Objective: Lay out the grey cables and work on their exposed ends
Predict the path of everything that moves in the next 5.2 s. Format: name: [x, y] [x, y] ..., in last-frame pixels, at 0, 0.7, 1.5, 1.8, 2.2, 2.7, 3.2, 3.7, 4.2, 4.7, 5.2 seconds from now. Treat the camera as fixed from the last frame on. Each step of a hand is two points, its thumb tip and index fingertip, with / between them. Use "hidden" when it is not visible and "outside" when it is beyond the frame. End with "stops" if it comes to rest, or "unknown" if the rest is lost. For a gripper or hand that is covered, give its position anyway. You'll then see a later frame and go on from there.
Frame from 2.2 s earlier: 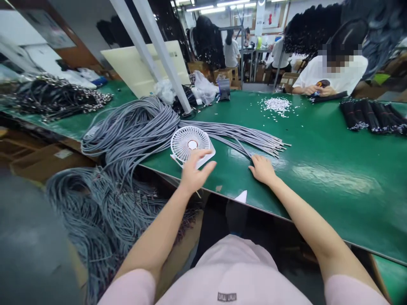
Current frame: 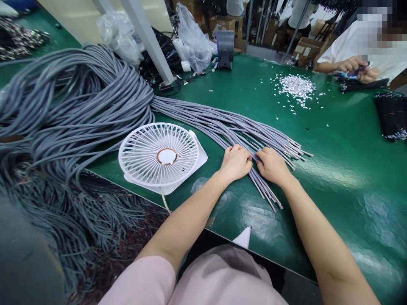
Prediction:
single grey cable: hidden hidden hidden hidden hidden [223, 154] [223, 162] stops
thin metal pick tool: hidden hidden [329, 160] [329, 163] [287, 195] [317, 164] [300, 172] [298, 173] [296, 174] [295, 173] [292, 171]
left hand: [250, 161]/[251, 164] [251, 169]/[255, 171] [268, 160]/[272, 143] [248, 167]/[248, 165] [255, 173]/[252, 168] [276, 174]/[273, 173] [272, 166]/[272, 172] stops
right hand: [260, 160]/[255, 157] [250, 137]/[248, 139] [323, 174]/[325, 167] [318, 176]/[319, 172] [288, 189]/[282, 193] [313, 172]/[307, 163] [306, 181]/[298, 171] [306, 182]/[300, 172] [300, 181]/[294, 172] [298, 180]/[291, 176] [296, 178]/[289, 174]

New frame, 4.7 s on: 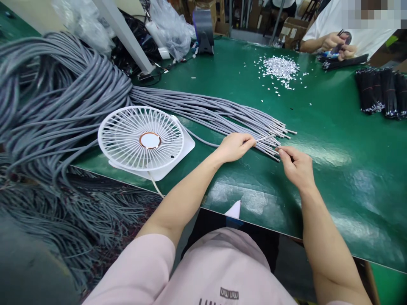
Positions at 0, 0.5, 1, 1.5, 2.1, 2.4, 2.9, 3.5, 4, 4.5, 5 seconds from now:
thin metal pick tool: [277, 147] [275, 145] [262, 153] [273, 146] [268, 147] [268, 148] [270, 146] [262, 150] [264, 146] [265, 145] [262, 148]
right hand: [280, 152]/[275, 150] [279, 151]/[273, 149] [264, 159]/[258, 158] [275, 151]/[270, 151] [271, 151]/[266, 152] [270, 154]/[265, 153] [273, 151]/[268, 152] [265, 154]/[260, 156] [268, 152]/[265, 154] [268, 150]/[263, 152] [265, 150]/[260, 153]

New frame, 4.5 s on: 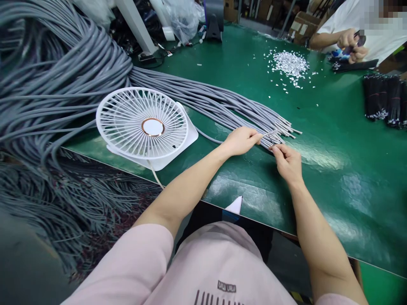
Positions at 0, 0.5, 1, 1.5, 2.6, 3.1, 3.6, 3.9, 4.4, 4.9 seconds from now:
single grey cable: [214, 140] [215, 139] [215, 139] [216, 139] [213, 137] [216, 135] [216, 137] [217, 132] [219, 129] [219, 127]
thin metal pick tool: [272, 143] [268, 146] [269, 147] [272, 144] [269, 142] [270, 143] [278, 142] [285, 145] [279, 148] [275, 149]
left hand: [262, 135]/[258, 145] [265, 144]/[259, 152] [260, 136]/[260, 143] [262, 137]/[261, 144] [262, 139]/[255, 150] [262, 139]/[256, 146] [260, 137]/[256, 144] [262, 139]/[261, 142] [263, 143]/[261, 143] [263, 145]/[260, 145]
right hand: [274, 149]/[269, 150] [271, 148]/[266, 150] [269, 154]/[264, 156] [273, 149]/[268, 152] [271, 147]/[266, 149] [271, 145]/[266, 149] [281, 146]/[274, 149] [287, 150]/[287, 158] [282, 152]/[285, 163] [278, 153]/[278, 162]

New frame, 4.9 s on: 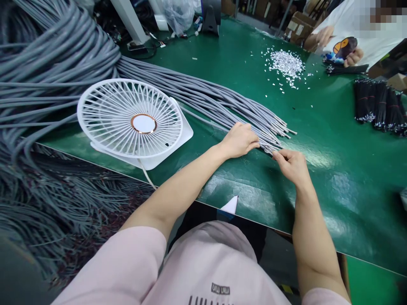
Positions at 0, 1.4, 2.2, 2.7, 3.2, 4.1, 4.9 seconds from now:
single grey cable: [216, 125] [213, 133] [214, 132] [212, 135] stops
thin metal pick tool: [271, 149] [266, 145] stops
left hand: [260, 145]/[256, 145] [258, 139]/[254, 141] [259, 141]/[253, 143] [257, 136]/[252, 142] stops
right hand: [274, 153]/[274, 161] [267, 150]/[262, 153] [265, 146]/[260, 150] [266, 148]/[261, 153] [264, 144]/[260, 150] [264, 148]/[260, 154] [271, 146]/[266, 151]

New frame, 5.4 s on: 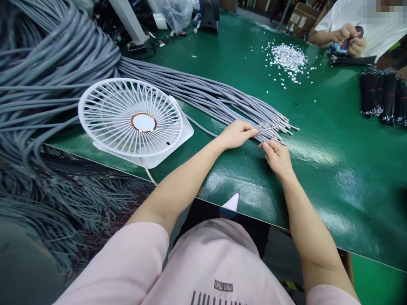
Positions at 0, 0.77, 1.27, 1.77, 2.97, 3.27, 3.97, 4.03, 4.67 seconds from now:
single grey cable: [210, 133] [211, 133] [216, 135] [215, 134] [216, 135] [216, 135] [217, 135] stops
thin metal pick tool: [263, 140] [266, 137] [267, 139] [269, 142] [269, 141] [272, 147] [279, 150] [273, 150] [276, 161]
left hand: [257, 132]/[255, 139] [257, 135]/[258, 136] [264, 140]/[264, 138] [260, 131]/[259, 132] [262, 134]/[260, 133] [262, 134]/[260, 133] [262, 135]/[260, 135] [262, 135]/[260, 134] [264, 141]/[262, 134]
right hand: [263, 144]/[258, 148] [266, 140]/[260, 143] [266, 143]/[261, 146] [269, 148]/[264, 134] [269, 148]/[264, 131] [269, 148]/[265, 130] [275, 147]/[275, 127] [272, 150]/[270, 130] [279, 141]/[283, 126]

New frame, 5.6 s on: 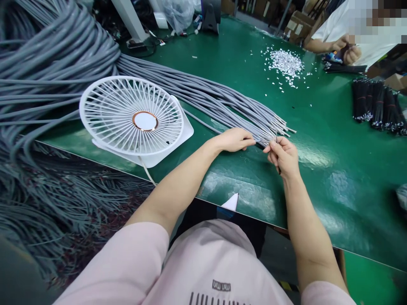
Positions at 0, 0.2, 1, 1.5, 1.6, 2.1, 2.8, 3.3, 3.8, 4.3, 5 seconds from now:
thin metal pick tool: [277, 154] [285, 148] [272, 146] [268, 146] [267, 146] [267, 146] [264, 145] [265, 145] [267, 145] [271, 143] [272, 142]
left hand: [256, 142]/[250, 148] [258, 138]/[253, 145] [258, 142]/[255, 142] [258, 143]/[255, 143] [258, 143]/[255, 143] [257, 143]/[255, 143] [257, 141]/[257, 139] [256, 140]/[258, 137] [256, 139]/[261, 139] [259, 137]/[264, 138] [258, 136]/[264, 136]
right hand: [272, 141]/[272, 145] [281, 142]/[278, 142] [276, 151]/[271, 146] [272, 152]/[267, 147] [272, 151]/[267, 146] [270, 150]/[265, 144] [267, 147]/[264, 144] [266, 148]/[264, 147] [269, 149]/[266, 146] [271, 146]/[271, 145] [272, 146]/[271, 144]

